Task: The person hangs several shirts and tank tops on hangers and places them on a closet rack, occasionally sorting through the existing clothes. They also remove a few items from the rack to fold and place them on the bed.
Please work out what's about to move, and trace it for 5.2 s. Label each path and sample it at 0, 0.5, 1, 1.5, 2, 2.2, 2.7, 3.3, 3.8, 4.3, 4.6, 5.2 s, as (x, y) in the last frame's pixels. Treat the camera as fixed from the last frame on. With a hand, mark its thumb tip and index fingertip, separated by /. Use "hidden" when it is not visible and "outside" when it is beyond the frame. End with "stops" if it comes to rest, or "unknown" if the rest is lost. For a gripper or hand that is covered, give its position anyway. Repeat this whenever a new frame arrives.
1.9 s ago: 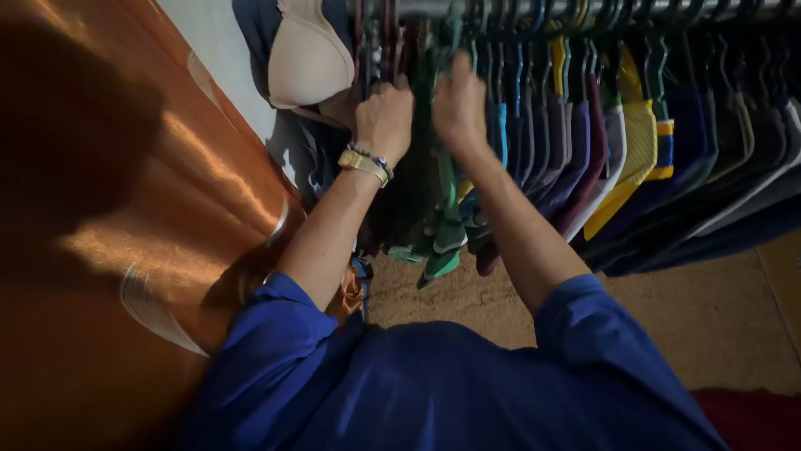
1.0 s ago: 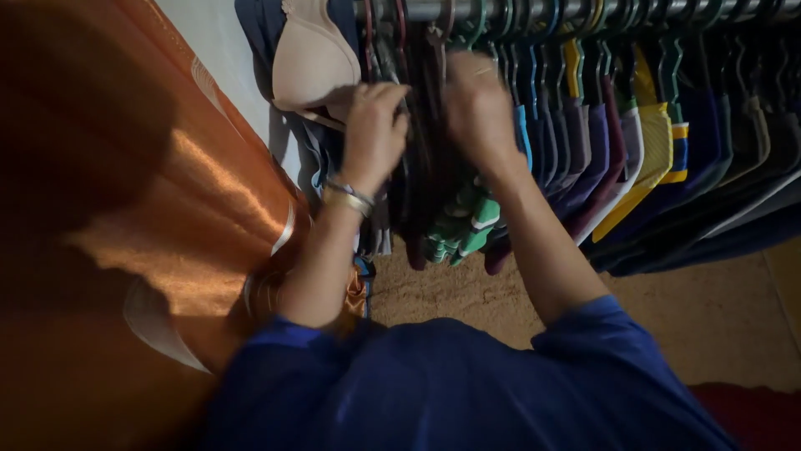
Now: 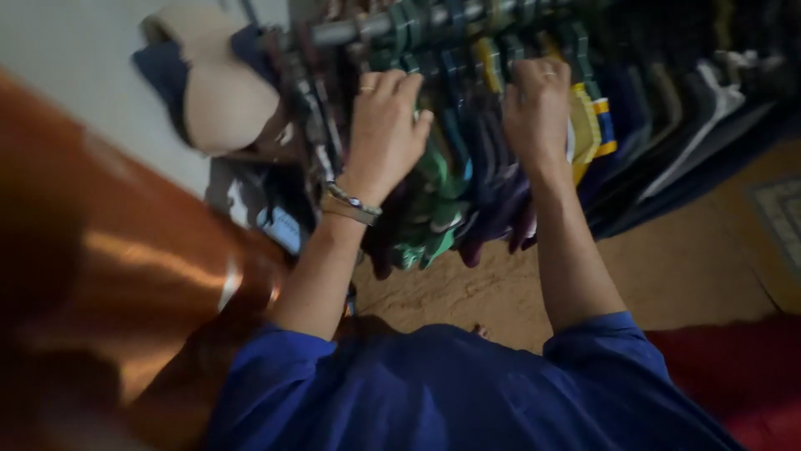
yellow jersey on hanger: (583, 132) (636, 132) (636, 132) (636, 132) (636, 132) (636, 132) (636, 132) (636, 132) (577, 118) (560, 122) (554, 111) (573, 172)
white shirt on hanger: (545, 156) (545, 156) (545, 156) (545, 156) (545, 156) (545, 156) (545, 156) (545, 156) (545, 156) (545, 156) (545, 156) (541, 190)
maroon shirt on hanger: (490, 199) (490, 199) (490, 199) (490, 199) (490, 199) (490, 199) (490, 199) (490, 199) (490, 199) (490, 199) (490, 199) (508, 149)
left hand: (427, 111)/(415, 74) (581, 16)/outside (682, 19)/outside (711, 2)/outside outside outside outside outside outside outside outside (503, 10)/outside
right hand: (512, 88)/(511, 69) (705, 69)/(712, 56) (705, 61)/(719, 48) (748, 46)/(760, 38) (743, 28)/(751, 27) (763, 15)/(771, 13) (661, 30)/(672, 28) (630, 34)/(623, 39) (651, 30)/(656, 20) (601, 46)/(607, 39) (583, 51)/(586, 47) (556, 77)/(561, 55)

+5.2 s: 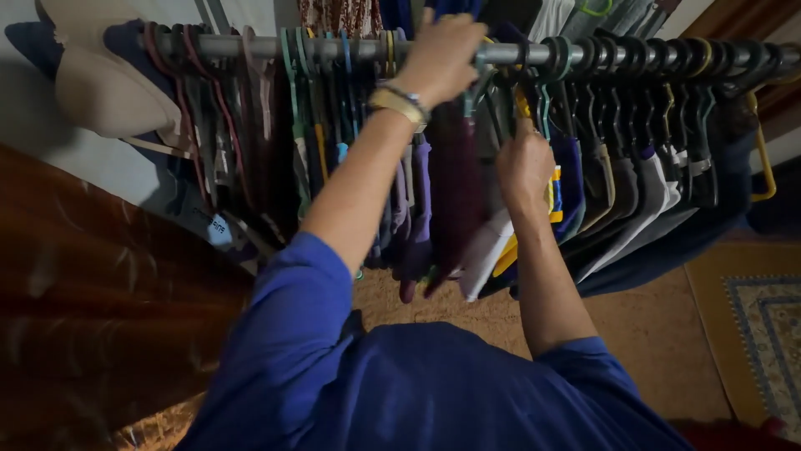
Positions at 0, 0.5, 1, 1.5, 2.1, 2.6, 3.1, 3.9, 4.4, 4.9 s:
green and white striped shirt on hanger: (303, 175) (303, 175) (303, 175) (303, 175) (303, 175) (303, 175) (328, 221) (353, 211) (353, 253) (363, 257)
yellow jersey on hanger: (519, 232) (528, 183) stops
white shirt on hanger: (488, 244) (500, 219) (513, 193) stops
maroon shirt on hanger: (457, 200) (443, 211) (438, 217) stops
purple shirt on hanger: (421, 207) (421, 207) (414, 244) (446, 245) (466, 199) stops
dark brown garment on hanger: (269, 150) (269, 150) hidden hidden hidden hidden hidden hidden (291, 203) (290, 213)
left hand: (470, 69)/(482, 35) (454, 54)/(459, 17) (401, 63)/(402, 49) (438, 66)/(441, 29) (304, 39)/(303, 29) (306, 65)/(322, 41) (362, 65)/(362, 37) (380, 77)/(378, 39) (275, 46)/(264, 54) (240, 112)/(222, 99)
right hand: (514, 140)/(520, 120) (467, 127)/(466, 116) (419, 133)/(424, 122) (460, 127)/(467, 121) (358, 130)/(374, 103) (394, 124)/(395, 116) (405, 122)/(407, 99) (397, 119)/(394, 124) (305, 137)/(314, 123) (322, 142)/(323, 134)

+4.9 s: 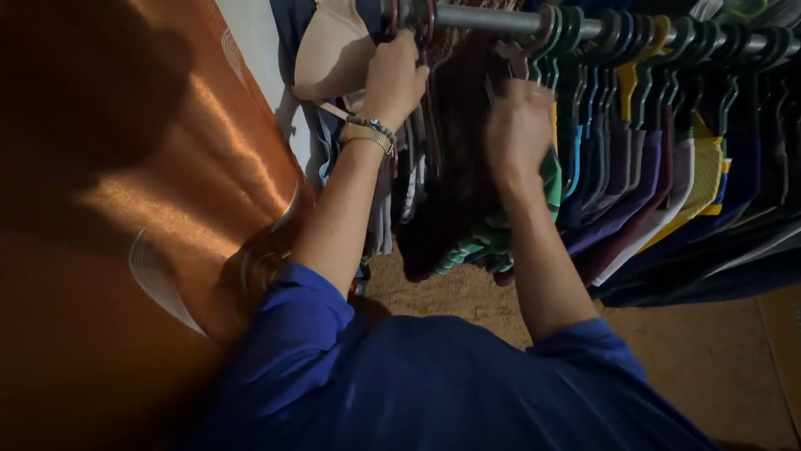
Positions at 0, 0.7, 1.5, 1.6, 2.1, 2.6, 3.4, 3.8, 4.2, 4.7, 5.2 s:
black plastic hanger: hidden (463, 80) (648, 311) (690, 372) outside outside outside outside outside outside outside
dark olive T-shirt: hidden hidden outside outside outside outside outside outside (555, 447) (557, 436) (582, 401)
green and white striped shirt on hanger: (494, 225) (576, 323) stops
left hand: (426, 63)/(415, 48) (445, 83)/(437, 54) (613, 276)/(663, 231) (638, 342)/(700, 302) outside outside outside outside outside (581, 373)/(588, 377) outside
right hand: (503, 102)/(507, 94) (481, 101)/(486, 100) (611, 362)/(609, 352) (643, 426)/(643, 407) outside outside outside outside outside outside outside

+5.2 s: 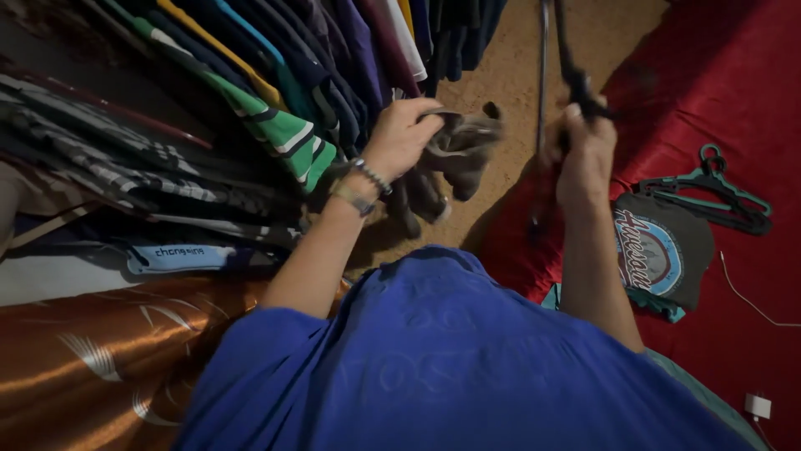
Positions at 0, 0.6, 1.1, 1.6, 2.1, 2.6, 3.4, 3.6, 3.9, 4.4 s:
black plastic hanger: (569, 88) (444, 93) (371, 173) (346, 193) (276, 157) (218, 149) (97, 84) (73, 37) (87, 18) hidden
dark olive T-shirt: (444, 157) (368, 142) (373, 212) (354, 217) (336, 219) (291, 211) (211, 169) (206, 153) (203, 137) (198, 120)
left hand: (439, 117)/(445, 114) (352, 44)/(365, 36) (236, 181)/(246, 153) (253, 161)/(260, 147) (168, 103)/(168, 76) (133, 110)/(128, 80) (132, 140)/(144, 145) (131, 137)/(145, 146) (129, 142)/(138, 151) (227, 152)/(220, 133)
right hand: (570, 108)/(568, 106) (457, 114)/(439, 115) (405, 182)/(403, 185) (375, 212)/(375, 211) (289, 171)/(310, 199) (246, 169)/(267, 189) (121, 90)/(134, 103) (93, 47)/(103, 56) (111, 27)/(107, 21) (138, 51)/outside

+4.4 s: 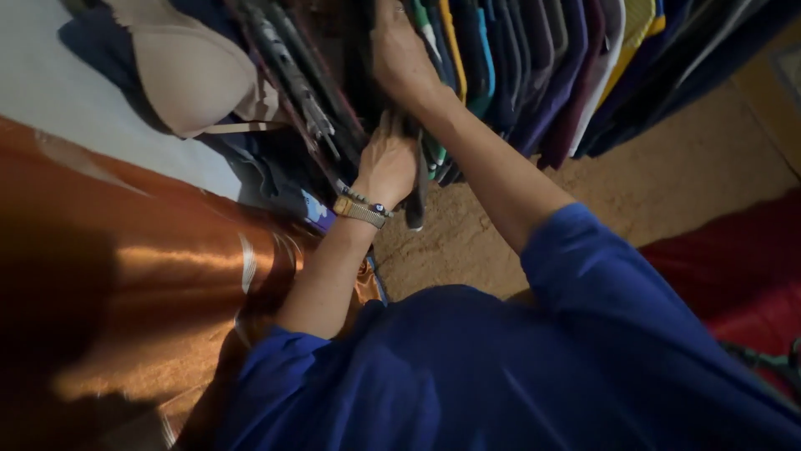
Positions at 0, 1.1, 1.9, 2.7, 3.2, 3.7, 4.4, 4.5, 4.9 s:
dark olive T-shirt: (394, 113) (650, 307) stops
dark gray T-shirt with round blue logo: (754, 439) (754, 439) (754, 439) (781, 440) (746, 448) (732, 437) (786, 425) (799, 420) (758, 351)
left hand: (408, 152)/(409, 132) (688, 390)/(731, 373) (716, 409)/(738, 381) outside outside outside outside outside (747, 355)/(772, 330)
right hand: (383, 37)/outside (714, 389)/(718, 385) (753, 363)/(759, 365) outside outside outside outside outside outside

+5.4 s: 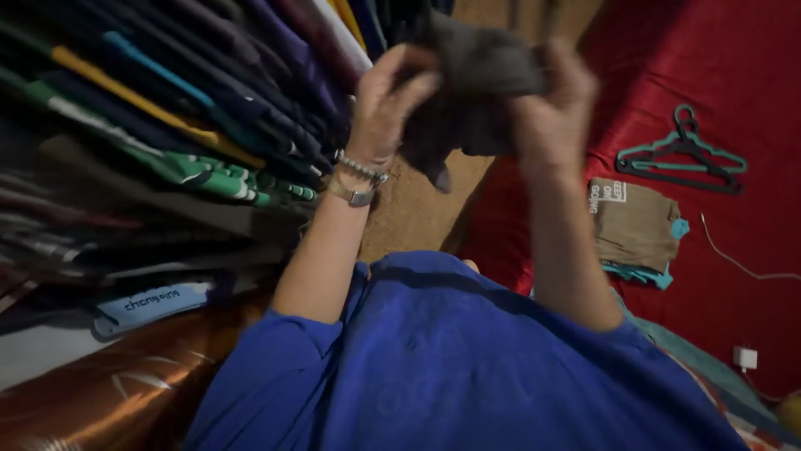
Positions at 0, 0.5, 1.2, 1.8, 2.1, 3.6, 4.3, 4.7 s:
dark gray T-shirt with round blue logo: (473, 88) (486, 115) (414, 121) (353, 104) (355, 109) (451, 117) (408, 134) (428, 109)
dark plastic hanger: (538, 23) (570, 23) (465, 38) (432, 10) (430, 5) outside outside outside
left hand: (433, 83)/(436, 66) (392, 140)/(395, 121) (401, 157)/(376, 125) (345, 74)/(334, 58) (337, 57)/(306, 17) (348, 111)/(363, 98) (396, 168)/(393, 123) (349, 161)/(342, 162)
right hand: (511, 81)/(524, 70) (549, 96)/(561, 62) (458, 139)/(431, 123) (385, 109)/(414, 65) (414, 89)/(411, 91) (539, 30)/(557, 39) (457, 71)/(450, 63) (517, 12)/outside

